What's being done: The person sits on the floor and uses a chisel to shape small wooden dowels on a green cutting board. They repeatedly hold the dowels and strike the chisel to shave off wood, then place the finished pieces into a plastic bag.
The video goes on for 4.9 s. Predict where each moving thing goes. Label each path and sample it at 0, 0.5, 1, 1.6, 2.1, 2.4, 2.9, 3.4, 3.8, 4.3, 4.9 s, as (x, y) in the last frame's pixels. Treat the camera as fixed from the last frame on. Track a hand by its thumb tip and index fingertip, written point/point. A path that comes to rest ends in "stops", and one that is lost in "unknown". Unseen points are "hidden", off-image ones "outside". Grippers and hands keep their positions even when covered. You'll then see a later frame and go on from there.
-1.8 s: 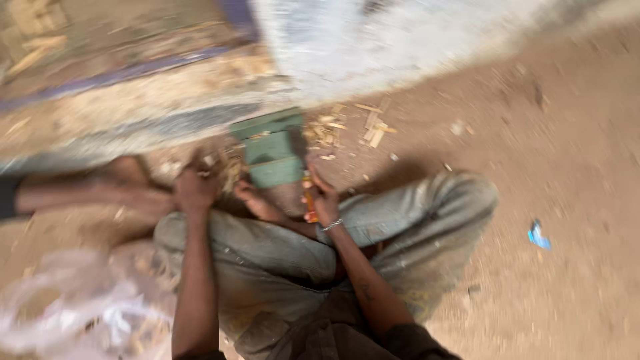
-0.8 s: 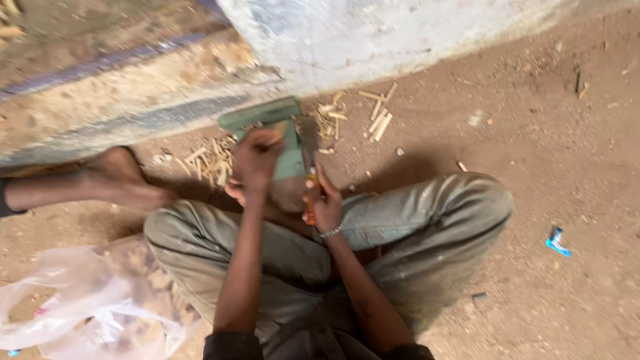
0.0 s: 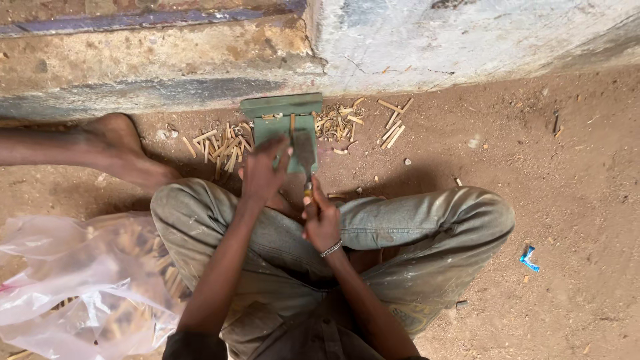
chisel with yellow-orange handle: (308, 180) (309, 179) (311, 170) (341, 155) (322, 172) (314, 180) (316, 169) (338, 165) (331, 167) (311, 178) (314, 168)
left hand: (286, 151)/(287, 139) (312, 165)/(298, 147) (318, 149)/(304, 129) (299, 115)/(295, 112) (295, 119)/(294, 119) (305, 153)/(306, 140) (317, 152)/(310, 130) (290, 129)/(305, 121) (293, 119)/(292, 116) (307, 152)/(303, 139) (313, 147)/(307, 129)
right hand: (306, 200)/(313, 176) (306, 197)/(312, 177) (312, 174)/(316, 154) (346, 164)/(347, 143) (322, 183)/(325, 161) (314, 191)/(316, 170) (314, 179)/(318, 163) (342, 176)/(344, 155) (333, 178)/(337, 157) (311, 187)/(314, 166) (313, 174)/(317, 155)

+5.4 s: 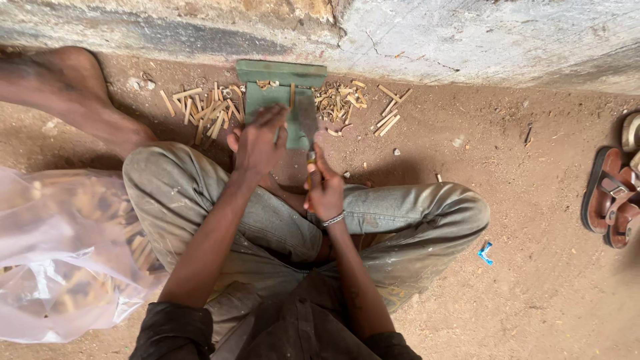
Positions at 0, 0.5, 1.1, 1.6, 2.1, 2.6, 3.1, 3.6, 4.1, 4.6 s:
chisel with yellow-orange handle: (311, 153) (301, 149) (314, 149) (299, 156) (299, 136) (327, 148) (321, 148) (313, 149) (288, 159) (287, 161)
small wooden dowel: (292, 96) (292, 96) (292, 96) (292, 96) (292, 96) (292, 96) (292, 96) (280, 90) (285, 94) (285, 94)
left hand: (282, 129)/(286, 107) (290, 147)/(291, 114) (273, 134)/(281, 106) (281, 153)/(292, 118) (278, 122)/(295, 97) (287, 83)/(284, 79) (268, 86)/(284, 79) (279, 88)/(274, 91) (278, 122)/(283, 110) (293, 136)/(280, 115)
right hand: (310, 166)/(315, 143) (300, 160)/(304, 141) (312, 160)/(318, 137) (299, 164)/(302, 144) (299, 142)/(302, 121) (325, 160)/(332, 140) (321, 159)/(328, 139) (311, 162)/(319, 141) (288, 172)/(291, 150) (284, 172)/(291, 151)

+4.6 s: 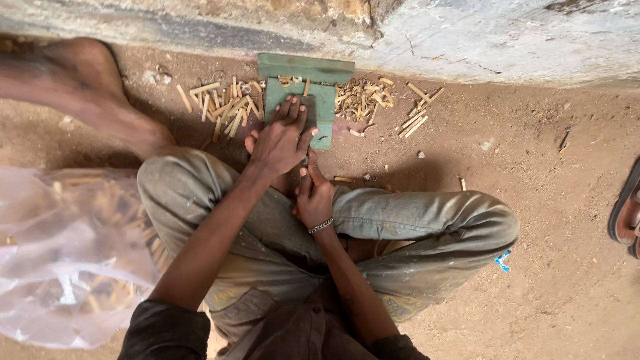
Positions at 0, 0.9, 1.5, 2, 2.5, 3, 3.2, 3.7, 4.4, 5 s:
chisel with yellow-orange handle: (305, 157) (319, 139) (341, 143) (342, 141) (345, 140) (312, 137) (303, 142) (311, 147) (322, 152) (304, 163)
small wooden dowel: hidden hidden hidden hidden hidden hidden hidden (396, 120) (298, 90) (298, 90)
left hand: (312, 130)/(299, 106) (283, 91)/(288, 71) (304, 85)/(303, 80) (271, 64)/(273, 59) (230, 76)/(228, 70) (392, 131)/(384, 121) (384, 113)/(387, 103) (370, 134)/(370, 124) (274, 84)/(271, 80) (288, 148)/(293, 117)
right hand: (303, 168)/(309, 146) (322, 151)/(328, 129) (339, 155)/(347, 132) (340, 151)/(349, 131) (343, 148)/(352, 130) (300, 155)/(312, 138) (299, 155)/(311, 131) (302, 156)/(315, 135) (320, 165)/(327, 141) (305, 175)/(308, 152)

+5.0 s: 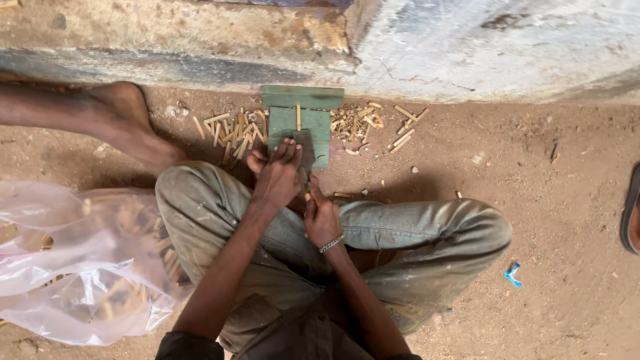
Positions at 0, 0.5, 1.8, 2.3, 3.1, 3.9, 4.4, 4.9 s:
chisel with yellow-orange handle: (307, 185) (309, 179) (335, 165) (321, 163) (309, 164) (310, 159) (313, 157) (314, 156)
translucent pink plastic bag: (88, 263) (88, 263) (88, 263) (88, 263) (88, 263) (91, 278) (95, 251) (94, 253)
left hand: (293, 173)/(296, 145) (295, 175)/(297, 142) (298, 112)/(296, 104) (286, 121)/(285, 114) (5, 227)/outside (132, 257)/(135, 253) outside/(36, 212) (92, 222)/(105, 216)
right hand: (308, 196)/(311, 175) (310, 192)/(313, 172) (334, 172)/(339, 153) (318, 174)/(325, 154) (307, 175)/(313, 156) (308, 167)/(312, 150) (312, 163)/(315, 147) (312, 161)/(316, 145)

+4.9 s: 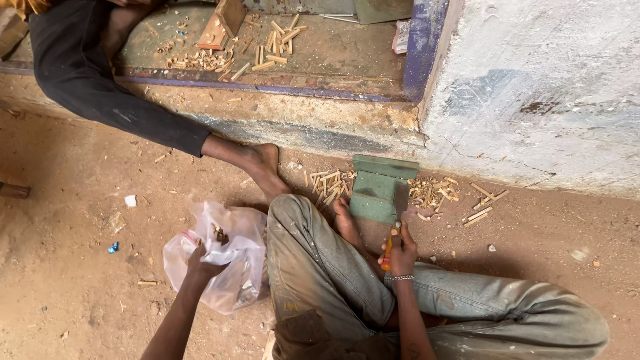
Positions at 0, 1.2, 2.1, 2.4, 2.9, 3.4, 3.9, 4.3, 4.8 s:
chisel with yellow-orange handle: (396, 226) (429, 223) (416, 217) (419, 218) (421, 218) (425, 219) (423, 220) (422, 221) (417, 221)
translucent pink plastic bag: (218, 258) (245, 241) (226, 248) (226, 247) (227, 246) (228, 248) (218, 253) stops
handful of wooden dowels: hidden hidden hidden hidden hidden hidden (246, 250) (228, 231) (197, 230)
left hand: (224, 237)/(232, 237) (292, 246)/(291, 238) (285, 222)/(280, 209) (283, 228)/(278, 213) (281, 239)/(274, 219) (280, 243)/(272, 219) (271, 237)/(259, 207) (241, 229)/(239, 212) (203, 219)/(197, 197)
right hand: (393, 230)/(400, 217) (423, 225)/(431, 209) (414, 226)/(426, 209) (417, 225)/(426, 209) (419, 226)/(427, 211) (422, 225)/(430, 211) (422, 227)/(431, 211) (420, 227)/(428, 213) (416, 226)/(423, 212)

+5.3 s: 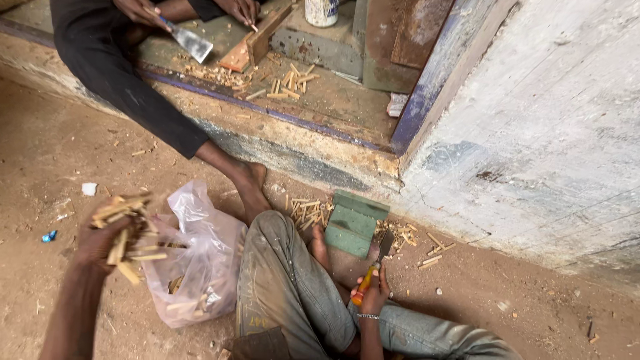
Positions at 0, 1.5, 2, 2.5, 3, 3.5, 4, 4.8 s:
chisel with yellow-orange handle: (375, 266) hidden (356, 268) (361, 270) (367, 267) (364, 270) stops
handful of wooden dowels: (128, 232) (436, 274) (434, 269) stops
left hand: (133, 218)/(127, 202) (447, 284)/(461, 263) (326, 247)/(339, 236) (339, 260)/(348, 251) (347, 260)/(354, 252) (344, 263)/(351, 256) stops
right hand: (375, 269)/(380, 258) (349, 264)/(363, 254) (354, 273)/(360, 260) (356, 275)/(365, 261) (363, 276)/(371, 262) (361, 277)/(369, 263) stops

